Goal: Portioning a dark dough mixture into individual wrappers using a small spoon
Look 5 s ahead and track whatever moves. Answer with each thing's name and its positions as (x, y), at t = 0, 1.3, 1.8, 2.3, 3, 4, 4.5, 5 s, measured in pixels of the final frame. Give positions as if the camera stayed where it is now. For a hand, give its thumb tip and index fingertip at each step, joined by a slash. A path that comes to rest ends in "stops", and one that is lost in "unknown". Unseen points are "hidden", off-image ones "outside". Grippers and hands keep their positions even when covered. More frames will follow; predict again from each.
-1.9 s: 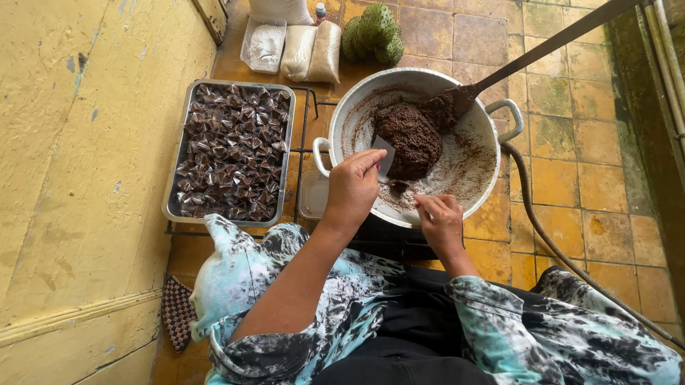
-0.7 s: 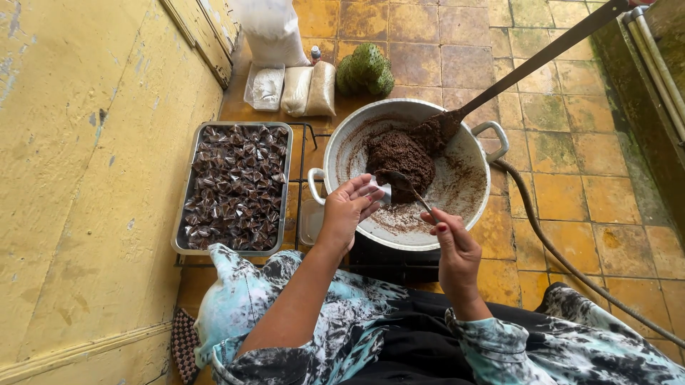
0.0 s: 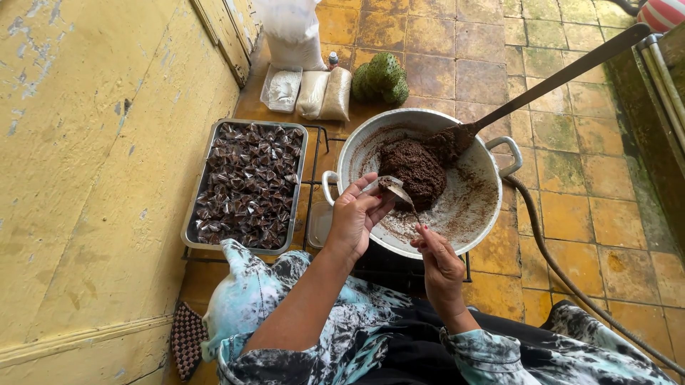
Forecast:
small metal spoon: (408, 201) (435, 212) (446, 214) stops
clear plastic wrapper: (385, 188) (393, 204) (412, 231) (422, 237) (432, 239) (445, 243) (448, 252) (445, 246)
small lump of dark dough: (384, 184) (394, 202) (413, 229) (423, 236) (437, 240) (445, 242) (449, 252) (443, 250)
left hand: (379, 200)/(374, 176) (381, 208)/(377, 188) (400, 228)/(397, 214) (411, 234)/(410, 229) (442, 249)/(444, 232) (438, 242)/(444, 232) (445, 253)/(452, 240) (448, 244)/(451, 230)
right hand: (420, 243)/(421, 226) (457, 242)/(446, 226) (421, 242)/(421, 227) (437, 243)/(429, 227) (453, 244)/(457, 234) (457, 242)/(454, 223) (464, 246)/(431, 220) (457, 240)/(455, 216)

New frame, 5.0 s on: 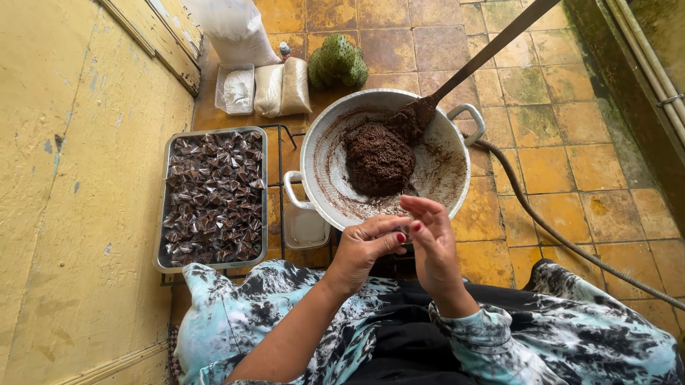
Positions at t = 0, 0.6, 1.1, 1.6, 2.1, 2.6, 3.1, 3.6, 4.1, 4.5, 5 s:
clear plastic wrapper: (405, 233) (399, 239) (400, 240) (398, 224) (398, 223) (400, 228) (397, 225) (403, 228) (404, 226) (403, 229) (392, 217)
small lump of dark dough: (406, 236) (400, 235) (400, 236) (398, 223) (398, 223) (400, 228) (398, 225) (401, 225) (404, 226) (398, 222) (392, 217)
left hand: (406, 232)/(409, 216) (395, 228)/(401, 217) (395, 225)/(399, 225) (388, 217)/(390, 211) (391, 220)/(392, 212) (397, 224)/(399, 217) (380, 213)/(387, 211) (400, 227)/(400, 218) (395, 220)/(388, 202) (400, 224)/(400, 218) (392, 228)/(385, 208)
right hand: (415, 225)/(413, 200) (410, 225)/(405, 226) (408, 225)/(408, 230) (403, 232)/(404, 211) (406, 227)/(403, 214) (407, 225)/(407, 218) (414, 221)/(406, 217) (412, 224)/(408, 219) (416, 221)/(406, 217) (412, 224)/(407, 221) (408, 216)/(402, 212)

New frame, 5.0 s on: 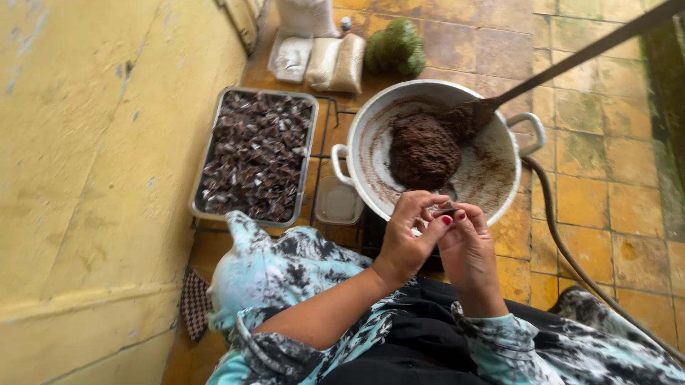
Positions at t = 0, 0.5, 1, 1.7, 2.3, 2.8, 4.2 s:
left hand: (449, 219)/(445, 197) (414, 239)/(423, 236) (398, 246)/(407, 238) (399, 233)/(410, 226) (407, 235)/(418, 231) (418, 237)/(427, 234) (409, 243)/(413, 245)
right hand: (460, 211)/(454, 206) (325, 217)/(318, 209) (346, 203)/(340, 191) (347, 202)/(341, 199) (346, 207)/(336, 206) (328, 217)/(336, 220) (348, 223)/(331, 220)

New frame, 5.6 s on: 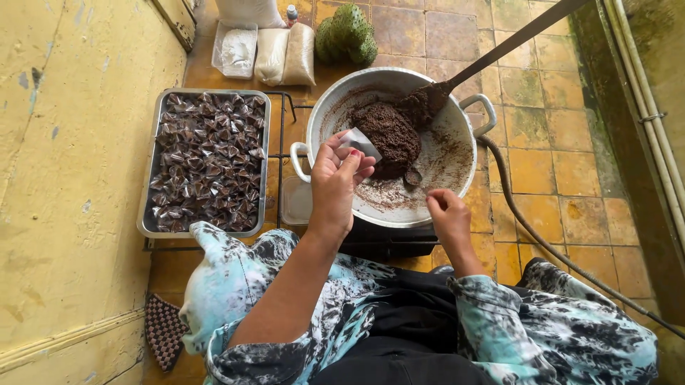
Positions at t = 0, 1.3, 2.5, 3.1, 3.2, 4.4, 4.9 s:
small metal spoon: (418, 185) (389, 191) (385, 190) (404, 192) (406, 194) (423, 170) (408, 175)
clear plastic wrapper: (360, 144) (368, 139) (365, 138) (369, 140) (369, 142) (389, 164) (379, 161)
small lump of dark dough: hidden hidden (377, 186) (384, 189) (387, 192) (386, 152) (375, 152)
left hand: (354, 153)/(350, 135) (364, 144)/(359, 124) (360, 147)/(362, 125) (361, 147)/(369, 130) (360, 149)/(368, 130) (380, 172)/(373, 145) (373, 169)/(364, 144)
right hand: (424, 202)/(427, 197) (396, 206)/(391, 198) (399, 205)/(395, 200) (426, 201)/(421, 199) (428, 202)/(424, 200) (450, 214)/(448, 197) (423, 229)/(424, 211)

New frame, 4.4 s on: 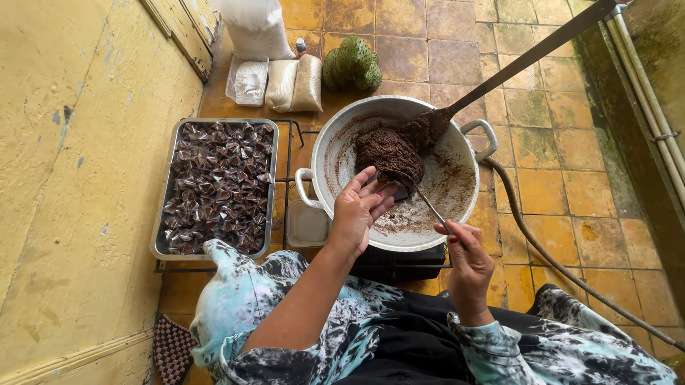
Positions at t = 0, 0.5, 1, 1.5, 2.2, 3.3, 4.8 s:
small metal spoon: (421, 196) (403, 202) (409, 198) (438, 195) (433, 213) stops
clear plastic wrapper: (390, 188) (379, 186) (377, 181) (386, 186) (414, 234) (423, 237) (447, 252)
small lump of dark dough: (385, 178) (376, 177) (377, 174) (385, 184) (416, 235) (427, 235) (450, 251)
left hand: (381, 196)/(374, 170) (374, 193)/(365, 169) (371, 191)/(361, 166) (377, 199)/(369, 170) (401, 240)/(404, 206) (420, 247)/(424, 219) (438, 251)/(446, 238)
right hand: (450, 238)/(448, 221) (424, 253)/(425, 234) (433, 250)/(436, 233) (464, 235)/(467, 219) (434, 233)/(428, 219) (446, 240)/(436, 225) (466, 258)/(434, 219)

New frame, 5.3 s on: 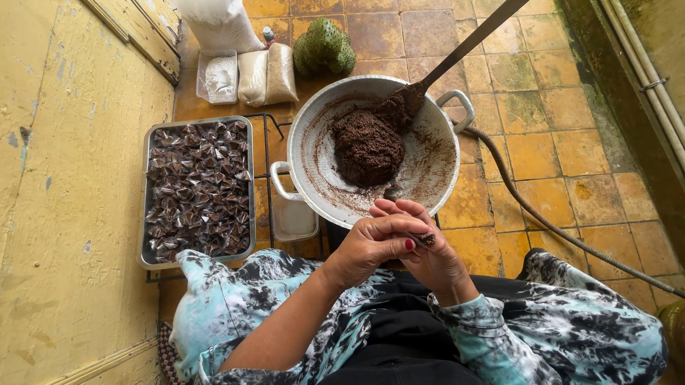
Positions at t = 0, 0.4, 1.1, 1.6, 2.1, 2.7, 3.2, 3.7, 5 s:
clear plastic wrapper: (424, 240) (423, 245) (417, 240) (405, 221) (398, 220) (411, 235) (411, 234) (404, 222) (414, 225)
small lump of dark dough: (426, 238) (425, 245) (419, 240) (404, 221) (399, 220) (411, 232) (412, 232) (404, 220) (414, 223)
left hand: (414, 241)/(425, 225) (416, 245)/(427, 230) (416, 244)/(428, 224) (405, 224)/(412, 203) (390, 209)/(406, 198) (401, 221)/(406, 219) (403, 223)/(402, 221) (398, 214)/(401, 207) (409, 223)/(410, 216)
right hand: (443, 244)/(399, 203) (445, 252)/(397, 203) (434, 237)/(395, 199) (423, 218)/(418, 197) (407, 221)/(407, 213) (421, 220)/(419, 224) (421, 219)/(417, 223) (407, 234)/(411, 212) (426, 223)/(422, 217)

